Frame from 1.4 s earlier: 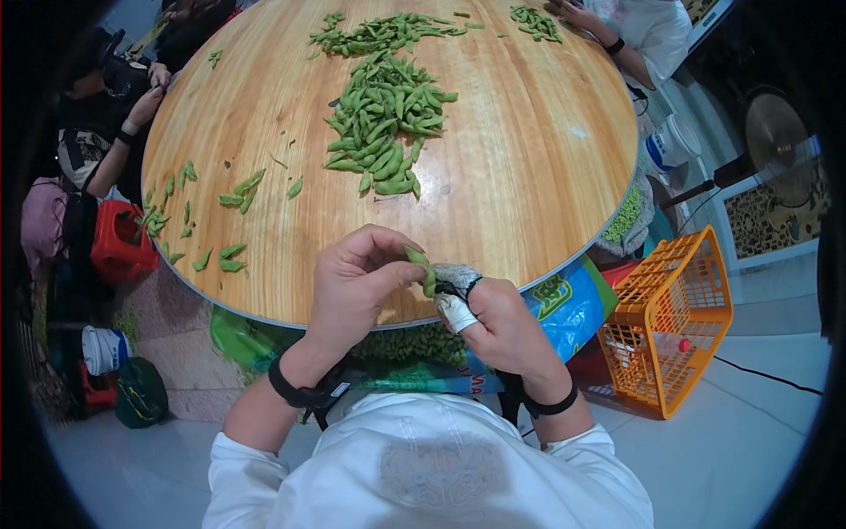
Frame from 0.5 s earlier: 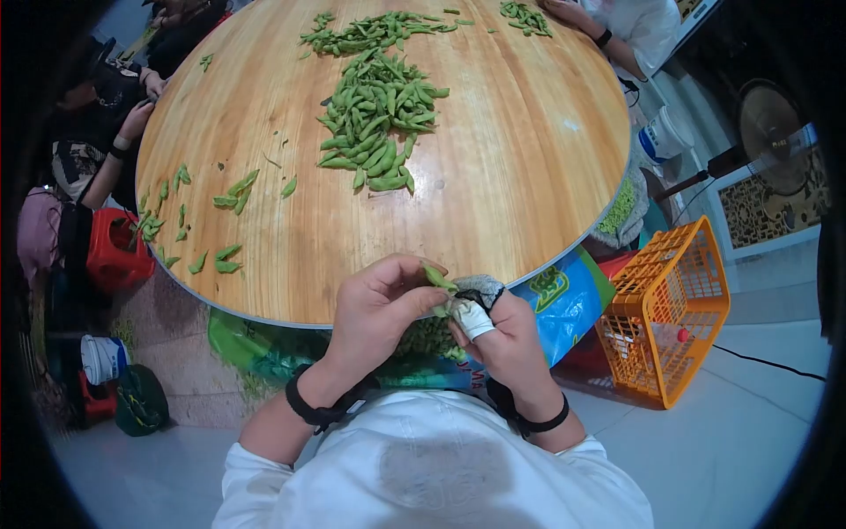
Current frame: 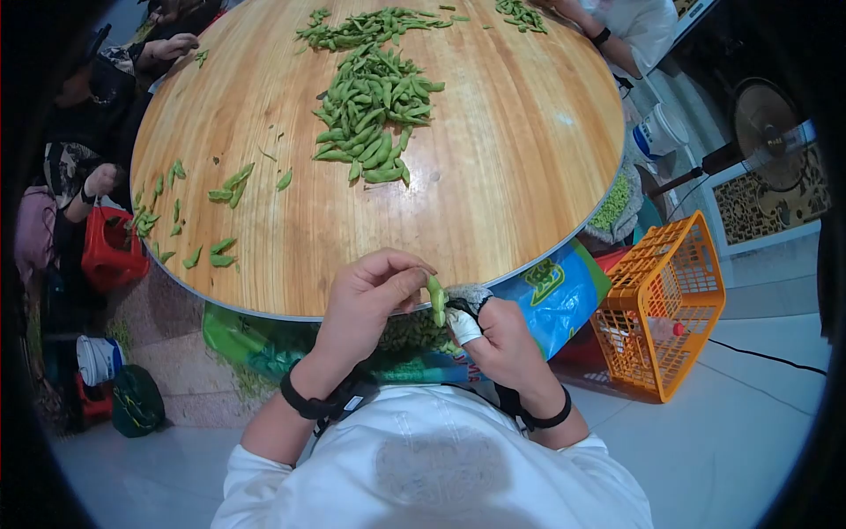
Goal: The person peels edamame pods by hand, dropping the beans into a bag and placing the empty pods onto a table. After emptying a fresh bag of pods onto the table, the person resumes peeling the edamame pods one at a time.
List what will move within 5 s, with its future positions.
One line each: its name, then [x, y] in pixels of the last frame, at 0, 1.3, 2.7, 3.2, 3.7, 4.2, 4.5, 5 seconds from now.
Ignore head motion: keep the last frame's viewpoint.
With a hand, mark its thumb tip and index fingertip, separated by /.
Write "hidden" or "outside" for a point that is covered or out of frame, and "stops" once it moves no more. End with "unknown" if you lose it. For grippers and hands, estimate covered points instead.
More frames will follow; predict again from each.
green edamame pod: [436, 299] [444, 308] [458, 330] [475, 334] [378, 289] [310, 255] hidden hidden
blue and green plastic bag: [555, 294] [555, 294] [555, 294] [555, 294] [555, 294] [555, 294] [555, 294] [568, 307]
left hand: [420, 275]/[428, 270] [444, 294]/[446, 286] [464, 334]/[459, 315] [477, 347]/[471, 324] [444, 357]/[439, 335] [283, 271]/[287, 249] [386, 330]/[408, 311] [477, 360]/[488, 345]
right hand: [453, 322]/[447, 308] [458, 316]/[453, 309] [471, 300]/[467, 292] [487, 288]/[479, 288] [486, 303]/[483, 294] [466, 306]/[464, 274] [573, 272]/[567, 253] [632, 314]/[629, 307]

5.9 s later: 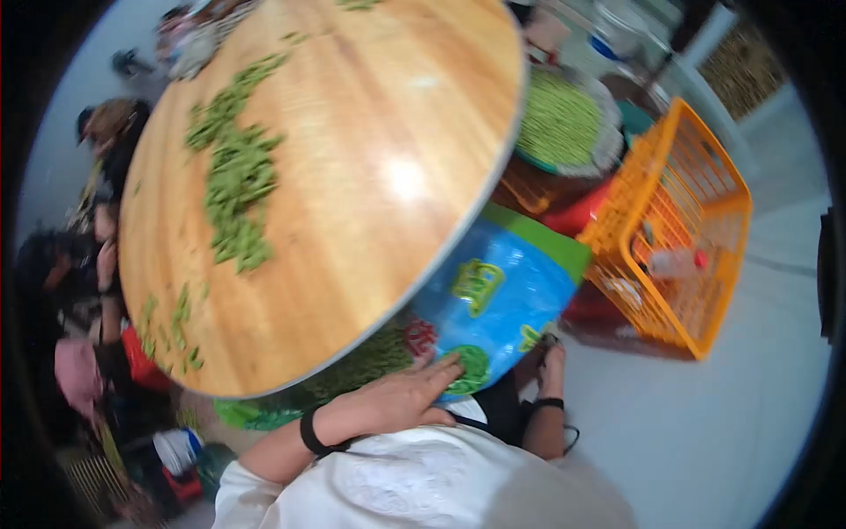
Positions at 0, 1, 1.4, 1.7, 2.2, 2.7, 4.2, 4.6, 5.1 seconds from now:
green edamame pod: hidden hidden hidden [223, 347] [255, 410] [285, 418] [297, 403] [307, 391] [316, 400]
blue and green plastic bag: [489, 294] [389, 378] [389, 378] [389, 378] [461, 322] [499, 293] stops
left hand: [446, 417]/[454, 363] [191, 276]/[187, 264] [215, 263]/[213, 254] [216, 341]/[219, 340] [253, 415]/[251, 406] [277, 422]/[275, 416] [296, 413]/[287, 398] [303, 404]/[301, 392] [312, 404]/[310, 401]
right hand: [554, 337]/[546, 334] [525, 352]/[516, 327] [334, 420]/[320, 398] [285, 401]/[274, 381] [345, 450]/[354, 441] [301, 435]/[305, 431] [314, 424]/[306, 415] [328, 408]/[323, 402] [315, 399]/[318, 384]

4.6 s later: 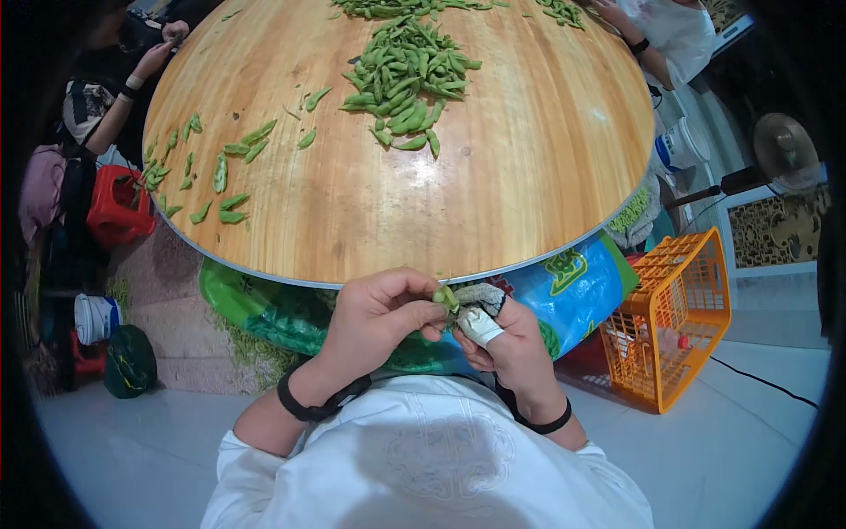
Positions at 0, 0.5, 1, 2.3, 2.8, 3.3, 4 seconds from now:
green edamame pod: [447, 298] [457, 311] [474, 318] hidden hidden hidden hidden
green edamame pod: hidden hidden hidden [428, 179] [453, 252] [456, 255] [466, 262]
left hand: [438, 311]/[440, 297] [440, 315]/[443, 310] [460, 315]/[474, 309] [417, 175]/[416, 174] [440, 255]/[448, 236] [448, 250]/[448, 239] [454, 258]/[454, 247]
right hand: [468, 323]/[452, 316] [469, 308]/[468, 294] [498, 295]/[493, 305] [499, 277]/[490, 226] [475, 265]/[454, 256] [468, 293]/[458, 269] [476, 302]/[468, 270]

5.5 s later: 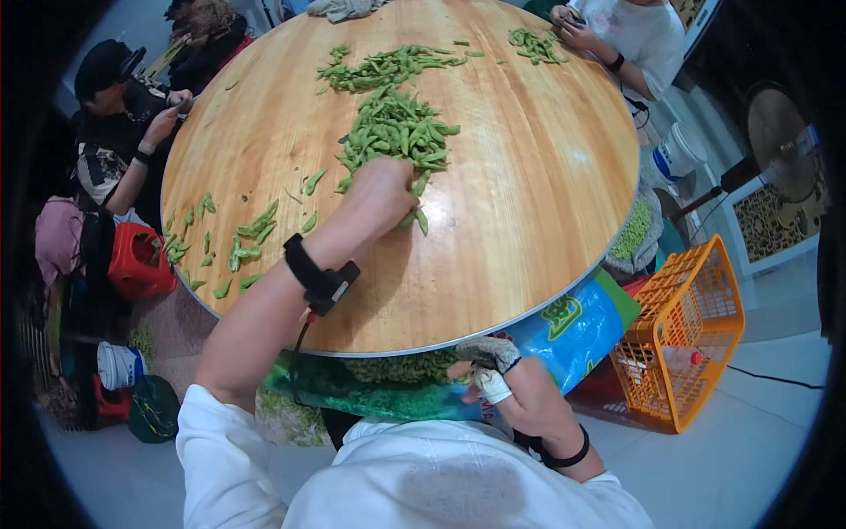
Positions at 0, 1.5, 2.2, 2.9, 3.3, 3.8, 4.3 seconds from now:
green edamame pod: hidden [464, 351] [464, 339] [483, 369] [483, 370] hidden hidden
left hand: [414, 195]/[404, 188] [457, 333]/[455, 324] [452, 342]/[458, 327] [471, 376]/[477, 362] [465, 376]/[475, 366] [411, 357]/[414, 334] [396, 232]/[394, 224]
right hand: [485, 368]/[467, 356] [483, 353]/[467, 352] [482, 350]/[480, 338] [493, 343]/[491, 359] [493, 348]/[488, 358] [474, 364]/[471, 356] [505, 346]/[502, 336]

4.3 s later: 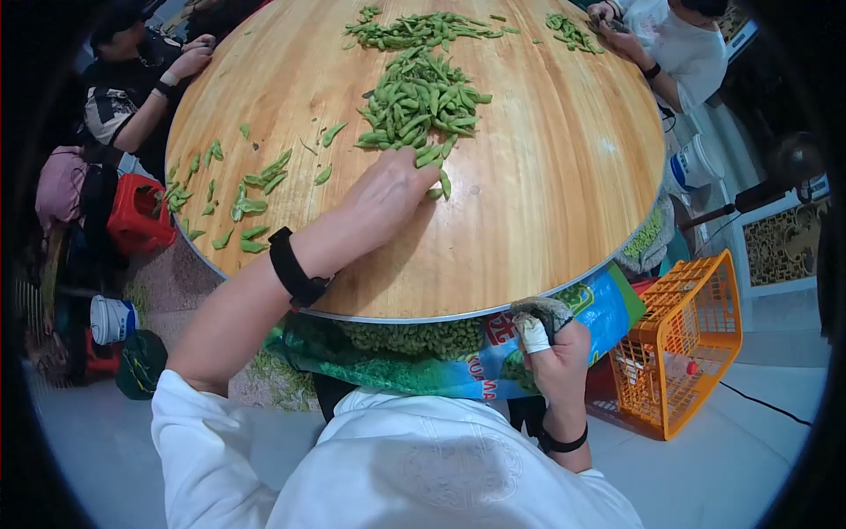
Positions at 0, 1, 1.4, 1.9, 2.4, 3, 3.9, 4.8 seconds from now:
green edamame pod: [432, 193] [474, 319] [475, 316] [486, 338] hidden hidden hidden hidden
green edamame pod: hidden hidden hidden hidden hidden [469, 211] [501, 310] hidden
left hand: [418, 192]/[417, 184] [467, 314]/[469, 304] [467, 317]/[468, 306] [460, 339]/[473, 334] [373, 185]/[382, 179] [448, 215]/[447, 201] [493, 305]/[493, 300] [391, 276]/[406, 262]
right hand: [521, 325]/[519, 314] [481, 354]/[477, 335] [478, 359]/[478, 341] [499, 340]/[488, 351] [475, 355]/[472, 338] [523, 327]/[529, 295] [507, 347]/[501, 325] [485, 366]/[485, 345]

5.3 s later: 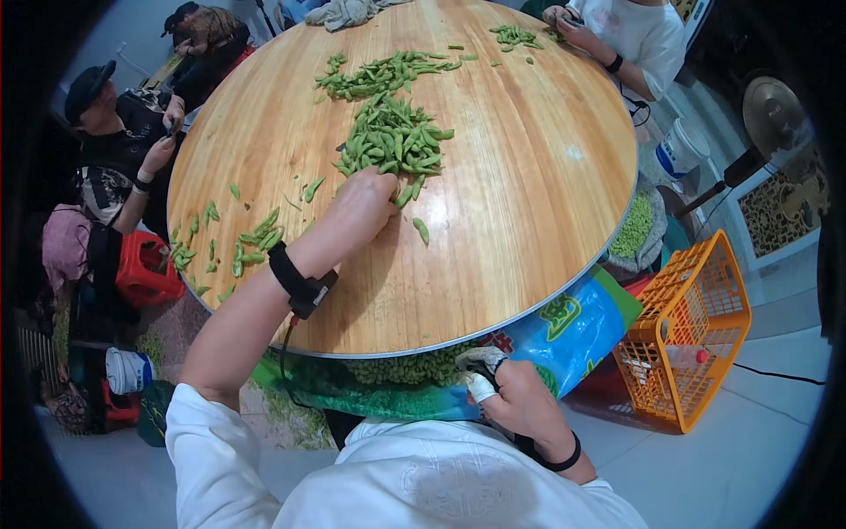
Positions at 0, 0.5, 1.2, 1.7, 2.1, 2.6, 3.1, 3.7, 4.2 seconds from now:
green edamame pod: [422, 248] [457, 308] [456, 325] [460, 336] [456, 329] [461, 329] [467, 340] [470, 336] [463, 355]
left hand: [387, 204]/[381, 199] [458, 329]/[457, 308] [453, 324]/[452, 311] [453, 337]/[452, 322] [464, 339]/[463, 318] [460, 349]/[466, 320] [457, 354]/[469, 325] [473, 347]/[472, 324] [467, 355]/[473, 339]
right hand: [468, 382]/[465, 368] [475, 349]/[474, 333] [479, 369]/[471, 374] [478, 369]/[471, 365] [473, 366]/[472, 345] [481, 362]/[473, 349] [480, 364]/[477, 360] [475, 360]/[475, 357] [473, 378]/[479, 364]

